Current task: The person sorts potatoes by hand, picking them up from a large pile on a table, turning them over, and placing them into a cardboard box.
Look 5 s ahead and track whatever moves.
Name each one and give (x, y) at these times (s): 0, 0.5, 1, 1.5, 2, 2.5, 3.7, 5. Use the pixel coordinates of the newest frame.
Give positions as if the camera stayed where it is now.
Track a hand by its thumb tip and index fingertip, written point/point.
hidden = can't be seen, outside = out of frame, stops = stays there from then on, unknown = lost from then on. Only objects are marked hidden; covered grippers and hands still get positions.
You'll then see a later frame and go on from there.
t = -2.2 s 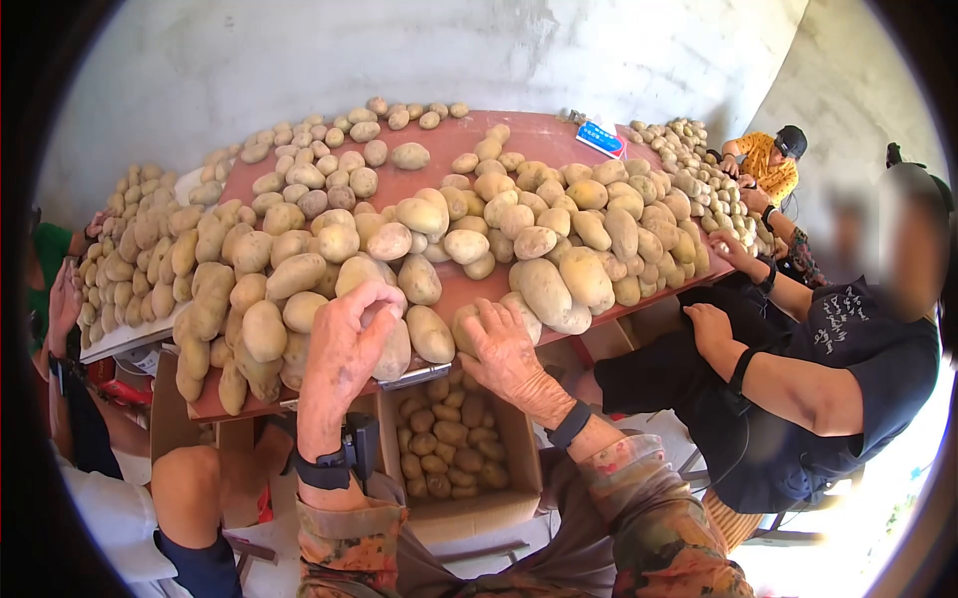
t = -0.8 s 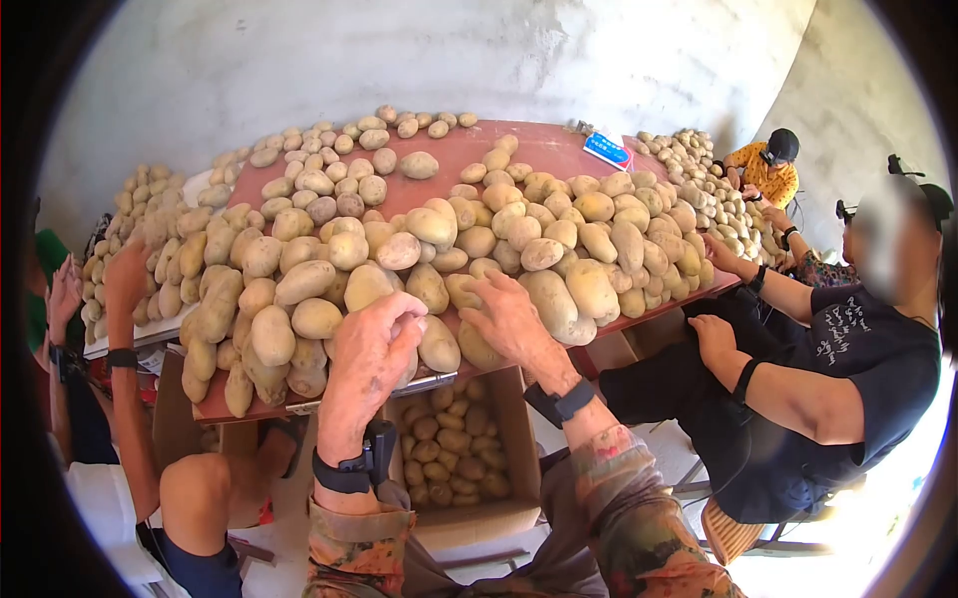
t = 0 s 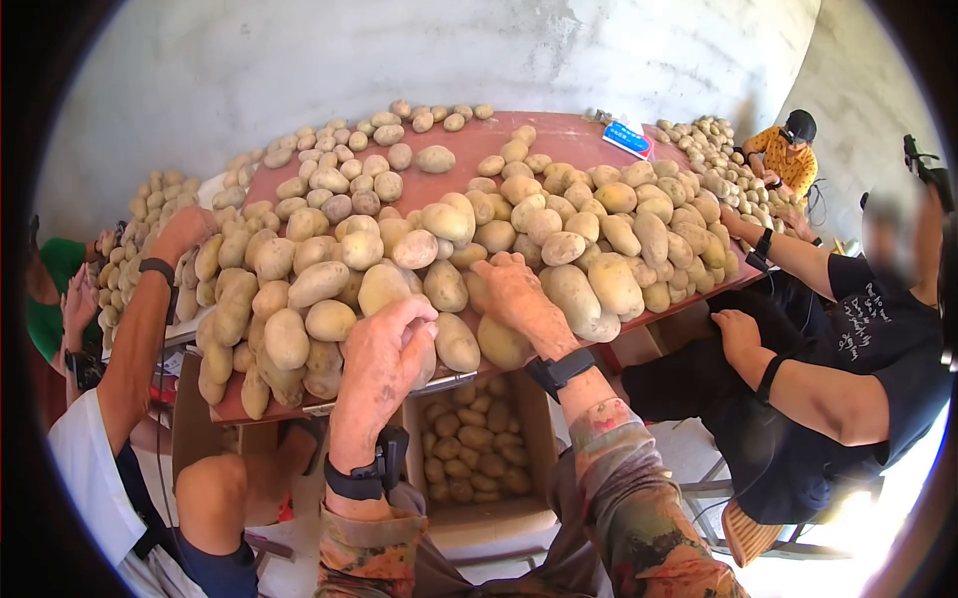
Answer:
pale oval potato: (482, 287) (489, 286) (483, 379) hidden hidden hidden hidden hidden
speckled tan potato: (563, 247) (563, 247) (563, 247) (560, 253) (557, 246) (500, 261) hidden hidden
left hand: (429, 328)/(427, 316) (446, 345)/(442, 333) (444, 344)/(440, 330) (447, 348)/(441, 332) (454, 347)/(448, 334) (471, 338)/(450, 281) (503, 394)/(498, 377) (485, 351)/(485, 335)
right hand: (485, 295)/(481, 270) (486, 293)/(483, 260) (484, 387)/(462, 352) (553, 267)/(558, 234) (561, 259)/(562, 237) (510, 257)/(509, 239) (529, 249)/(530, 241) (459, 272)/(451, 233)

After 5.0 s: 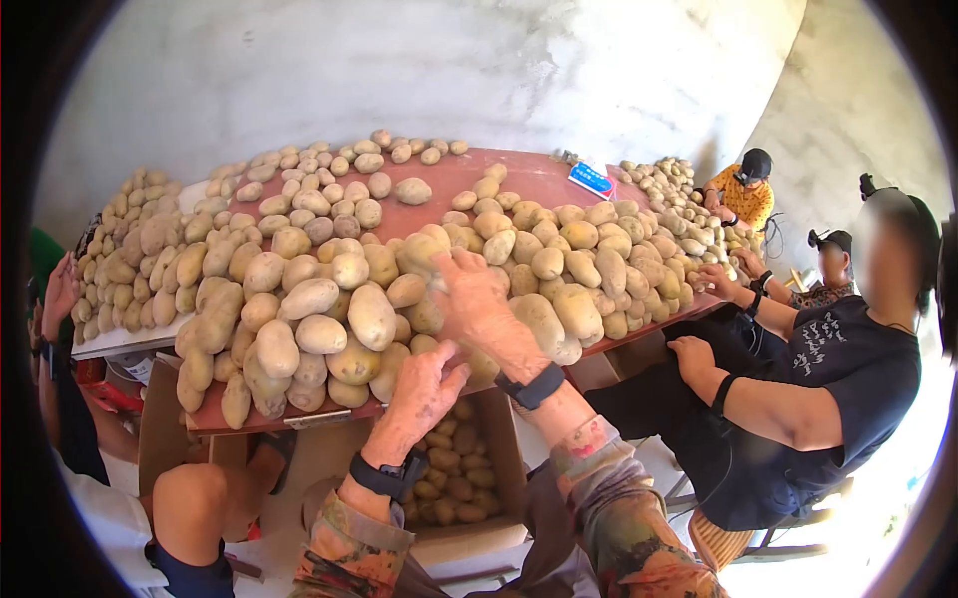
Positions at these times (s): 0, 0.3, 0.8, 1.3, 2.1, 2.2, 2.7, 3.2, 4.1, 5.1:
left hand: (463, 368)/(463, 354) (463, 363)/(465, 354) (428, 362)/(434, 356) (426, 373)/(431, 363) (443, 375)/(443, 367) (442, 373)/(442, 366) (440, 378)/(440, 369) (443, 376)/(445, 370) (441, 387)/(441, 381) (433, 374)/(433, 365)
right hand: (440, 296)/(435, 260) (432, 260)/(423, 228) (415, 257)/(414, 233) (472, 256)/(467, 234) (495, 273)/(503, 252) (491, 293)/(501, 272) (497, 276)/(501, 252) (507, 250)/(495, 234) (499, 252)/(499, 238) (458, 453)/(457, 431)

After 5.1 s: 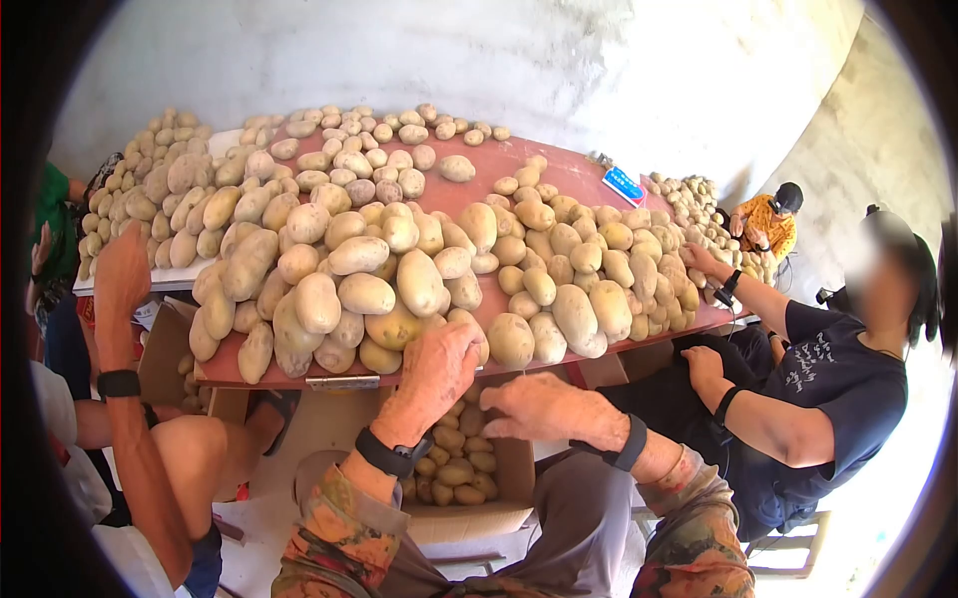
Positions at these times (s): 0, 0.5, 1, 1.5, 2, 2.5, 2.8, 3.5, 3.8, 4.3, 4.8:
large yellowish potato: (477, 227) (477, 227) (470, 223) (477, 227) (511, 235) (506, 393) (490, 431) hidden hidden hidden hidden
right hand: (490, 430)/(489, 408) (514, 261)/(508, 230) (476, 219)/(477, 209) (473, 227)/(470, 220) (512, 243)/(514, 208) (516, 414)/(493, 373) (503, 447)/(478, 413) (508, 369)/(506, 351) (528, 281)/(531, 268) (519, 225)/(519, 200) (475, 227)/(475, 219)

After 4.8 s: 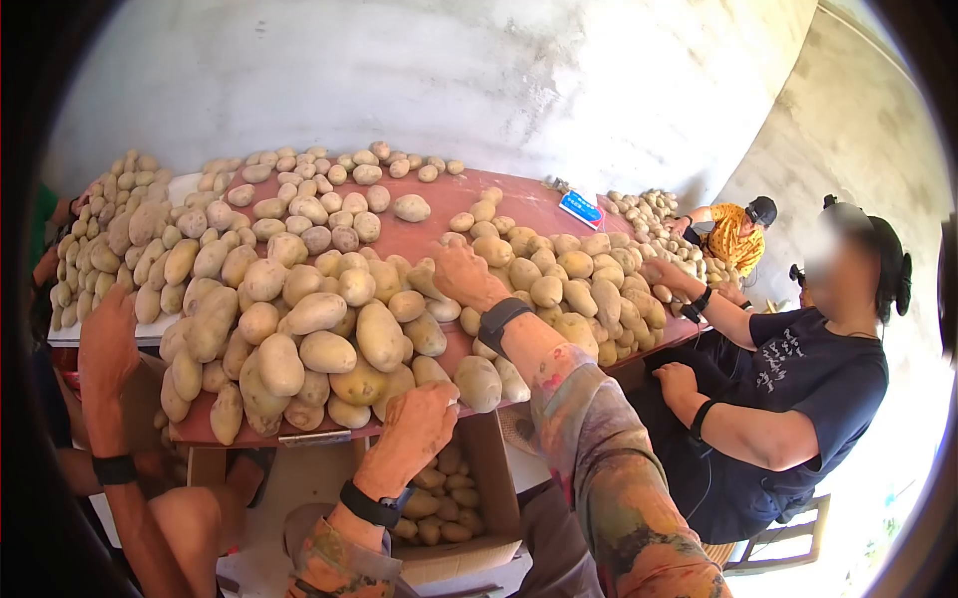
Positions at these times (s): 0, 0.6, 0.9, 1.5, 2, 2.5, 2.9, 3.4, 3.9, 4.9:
right hand: (432, 271)/(432, 263) (439, 267)/(436, 266) (451, 269)/(441, 262) (505, 284)/(491, 281) (504, 287)/(489, 283) (472, 293)/(465, 288) (465, 298)/(455, 283) (465, 251)/(460, 227) (467, 258)/(465, 247) (512, 253)/(511, 240)

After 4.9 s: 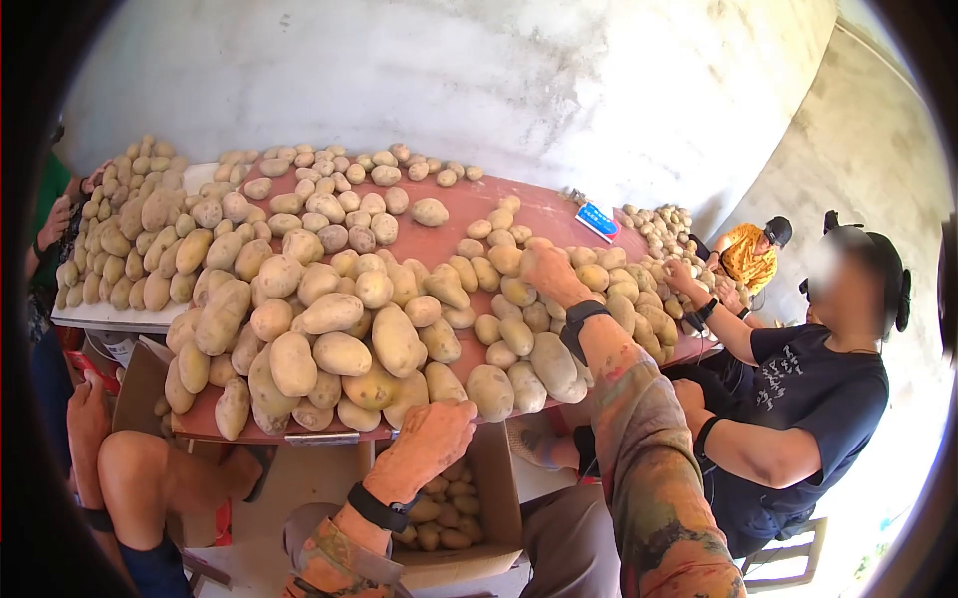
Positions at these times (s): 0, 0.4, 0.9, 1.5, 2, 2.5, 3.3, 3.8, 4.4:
right hand: (530, 263)/(530, 250) (537, 257)/(541, 241) (540, 260)/(540, 246) (541, 257)/(543, 249) (501, 235)/(499, 218) (438, 296)/(435, 277) (566, 262)/(564, 232) (548, 265)/(540, 249) (534, 271)/(534, 247)

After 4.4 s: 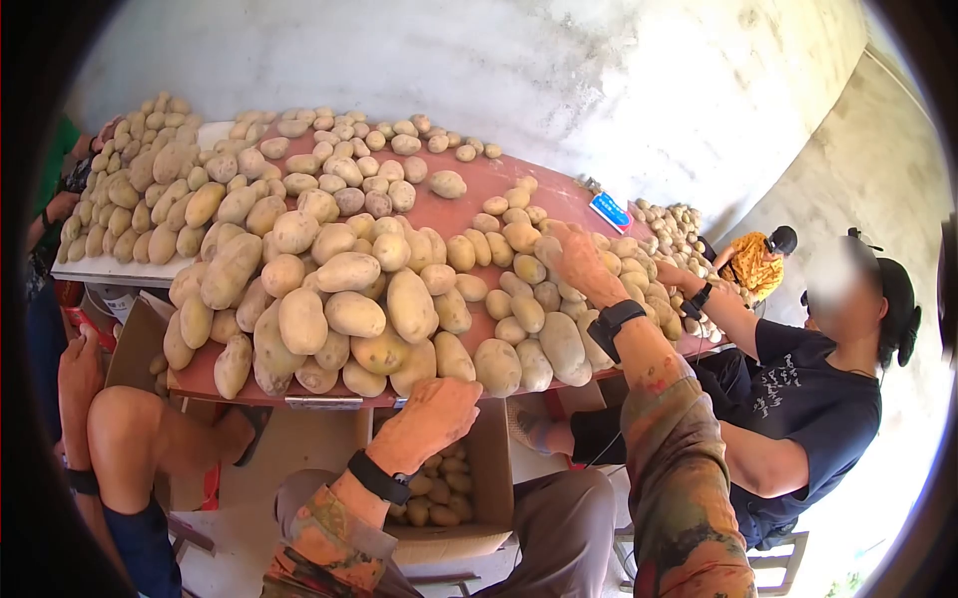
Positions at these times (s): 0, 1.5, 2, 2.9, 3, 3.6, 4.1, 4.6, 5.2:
pinkish oval potato: (437, 278) (437, 278) (437, 278) (438, 277) (442, 278) (529, 267) (571, 280) (570, 280) (603, 292)
right hand: (551, 251)/(553, 227) (576, 234)/(582, 216) (599, 243)/(596, 231) (438, 301)/(444, 261) (441, 295)/(451, 264) (523, 281)/(539, 256) (567, 288)/(586, 271) (569, 285)/(585, 267) (602, 292)/(615, 281)

